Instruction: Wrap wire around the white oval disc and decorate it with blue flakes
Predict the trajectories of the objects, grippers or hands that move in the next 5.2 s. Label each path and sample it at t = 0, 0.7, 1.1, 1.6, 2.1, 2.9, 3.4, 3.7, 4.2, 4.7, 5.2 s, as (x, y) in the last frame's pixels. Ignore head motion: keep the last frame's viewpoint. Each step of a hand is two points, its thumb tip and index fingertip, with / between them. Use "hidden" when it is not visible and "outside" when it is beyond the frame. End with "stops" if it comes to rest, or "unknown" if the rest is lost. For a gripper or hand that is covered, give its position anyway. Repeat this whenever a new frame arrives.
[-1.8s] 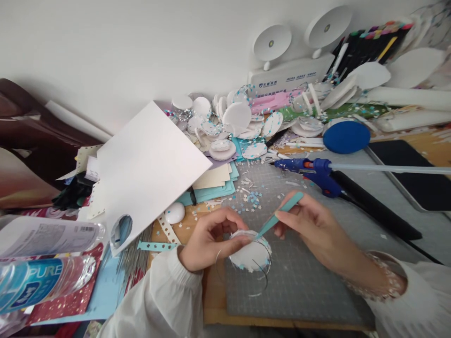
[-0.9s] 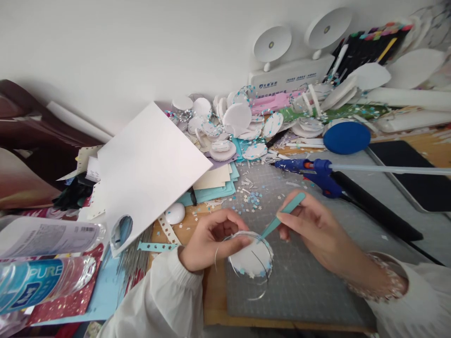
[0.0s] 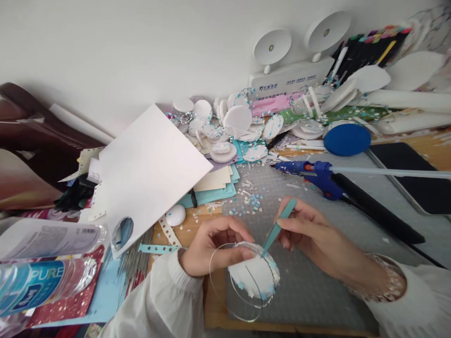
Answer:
white oval disc with wire and blue flakes: (254, 272) (247, 253) (251, 255) (252, 256) stops
teal tweezers: (279, 225) (291, 214) (289, 211) (295, 221) (291, 221) (285, 220) (295, 223) (290, 233) (288, 225) (285, 223) (297, 216)
left hand: (256, 256)/(250, 245) (252, 236)/(248, 233) (253, 236)/(253, 236) (250, 236)/(257, 236) (227, 209)/(236, 203) (228, 207)/(235, 207) (238, 213)/(241, 213) (242, 219)/(245, 218) (240, 219)/(243, 220) (243, 221)/(245, 223) (239, 215)/(242, 222)
right hand: (275, 217)/(282, 221) (282, 219)/(281, 218) (274, 220)/(273, 218) (271, 218)/(272, 221) (270, 217)/(273, 223) (267, 218)/(269, 224) (272, 219)/(273, 224) (269, 228)/(267, 234) (268, 226)/(270, 228) (267, 225)/(272, 227) (274, 214)/(278, 218)

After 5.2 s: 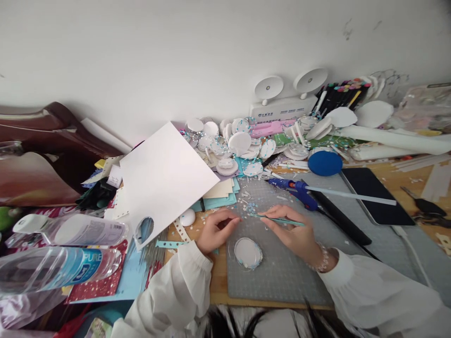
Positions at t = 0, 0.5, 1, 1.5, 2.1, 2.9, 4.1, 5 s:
white oval disc with wire and blue flakes: (248, 253) (248, 253) (248, 253) (245, 239) (250, 238) stops
teal tweezers: (280, 221) (243, 238) (221, 237) (218, 242) (219, 242) (224, 246) stops
blue hot glue gun: (296, 190) (296, 190) (296, 190) (296, 190) (295, 189) (288, 211) (281, 215) (301, 197)
left hand: (240, 219)/(242, 225) (233, 216)/(230, 234) (228, 213)/(228, 227) (234, 224)/(229, 238) (236, 224)/(229, 237) (243, 229)/(234, 242) (243, 230)/(234, 243) (240, 227)/(234, 240)
right hand: (265, 219)/(267, 222) (238, 227)/(237, 237) (257, 225)/(252, 223) (257, 233)/(260, 242) (296, 201)/(304, 196) (283, 218)/(293, 230) (281, 222)/(291, 231) (298, 201)/(306, 200)

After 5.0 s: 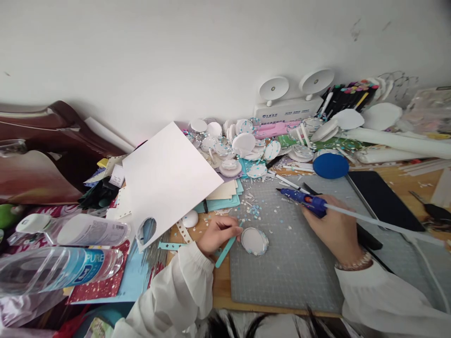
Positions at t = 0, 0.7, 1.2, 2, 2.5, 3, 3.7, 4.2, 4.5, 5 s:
teal tweezers: (228, 247) (229, 245) (235, 245) (295, 208) (295, 207) (296, 212) (295, 228) (290, 227) (291, 228) (288, 220)
left hand: (245, 229)/(238, 243) (237, 221)/(232, 237) (236, 217)/(222, 233) (243, 218)/(247, 218) (254, 246)/(253, 231) (252, 241)/(252, 231) (254, 235)/(251, 231) stops
right hand: (303, 203)/(312, 203) (291, 237)/(286, 232) (237, 233)/(226, 237) (281, 209)/(284, 209) (281, 210)/(283, 210) (283, 214)/(285, 214) (279, 232)/(277, 230) (275, 231)/(272, 229) (275, 232)/(272, 228) (274, 225)/(275, 223)

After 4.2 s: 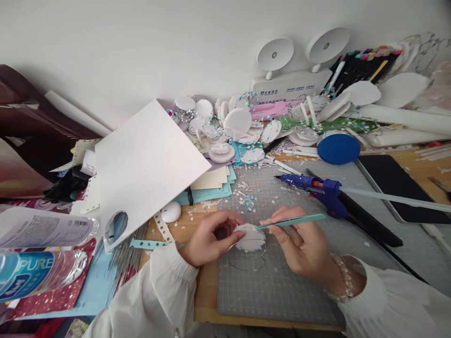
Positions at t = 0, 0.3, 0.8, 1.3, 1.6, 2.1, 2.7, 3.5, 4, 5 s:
white oval disc with wire and blue flakes: (249, 238) (249, 238) (250, 239) (249, 238) (250, 241) (251, 244) (242, 247) (247, 257) stops
teal tweezers: (292, 222) (293, 223) (288, 213) (289, 219) (281, 210) (281, 209) (290, 217) (292, 223) (280, 237) (283, 216)
left hand: (246, 233)/(243, 227) (246, 233)/(242, 227) (246, 233)/(241, 227) (246, 232)/(241, 226) (245, 234)/(241, 228) (245, 237)/(241, 230) (242, 230)/(247, 228) (232, 212)/(238, 213) (239, 220)/(239, 222) (237, 214)/(231, 221)
right hand: (271, 227)/(268, 225) (272, 228)/(269, 224) (271, 219)/(272, 217) (269, 225)/(268, 220) (268, 217)/(269, 216) (272, 214)/(272, 213) (270, 209)/(273, 214) (270, 218)/(272, 224) (264, 235)/(262, 241) (265, 216)/(274, 217)

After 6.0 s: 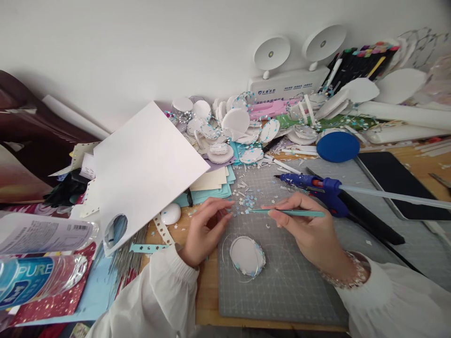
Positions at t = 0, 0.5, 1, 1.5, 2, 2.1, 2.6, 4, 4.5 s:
teal tweezers: (289, 212) (282, 222) (283, 224) (282, 226) (293, 217) (295, 217) (263, 245) (218, 248) (219, 251)
blue hot glue gun: (318, 186) (318, 186) (318, 186) (318, 186) (318, 186) (318, 186) (318, 186) (304, 185) (291, 195)
left hand: (233, 215)/(236, 208) (241, 225)/(239, 223) (239, 225)/(241, 229) (241, 228)/(242, 230) (242, 233)/(243, 232) (244, 237)/(245, 238) (236, 229)/(244, 236) (230, 218)/(219, 237) (236, 224)/(217, 240)
right hand: (272, 210)/(281, 216) (267, 222)/(276, 224) (266, 225)/(275, 227) (265, 227)/(277, 230) (274, 218)/(284, 220) (276, 217)/(287, 219) (257, 237)/(249, 241) (310, 198)/(317, 201) (285, 208)/(296, 213)

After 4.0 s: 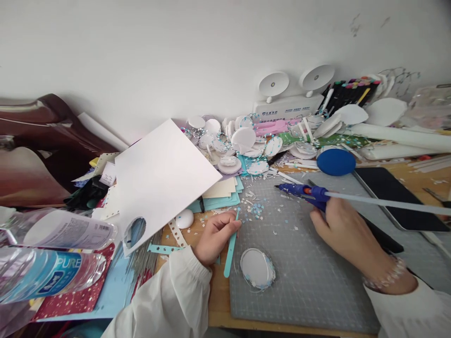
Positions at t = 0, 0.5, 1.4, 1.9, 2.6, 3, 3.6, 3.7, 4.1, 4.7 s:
teal tweezers: (231, 248) (233, 250) (236, 254) (236, 254) (236, 254) (237, 251) (241, 241) (244, 242) (256, 241) (294, 211)
blue hot glue gun: (308, 193) (297, 202) (294, 209) (294, 209) (318, 187) (316, 193) stops
left hand: (242, 221)/(232, 238) (249, 225)/(230, 241) (252, 231)/(231, 243) (252, 232)/(230, 244) (249, 229)/(232, 244) (244, 224)/(240, 244) (236, 212)/(229, 233) (238, 213)/(230, 235) (240, 214)/(235, 237) (255, 269)/(249, 246)
right hand: (314, 206)/(321, 209) (291, 214)/(301, 219) (293, 221)/(302, 228) (293, 220)/(304, 228) (311, 200)/(325, 201) (328, 224)/(333, 221) (243, 233)/(238, 233) (245, 234)/(239, 233) (255, 232)/(244, 231) (282, 216)/(284, 214)

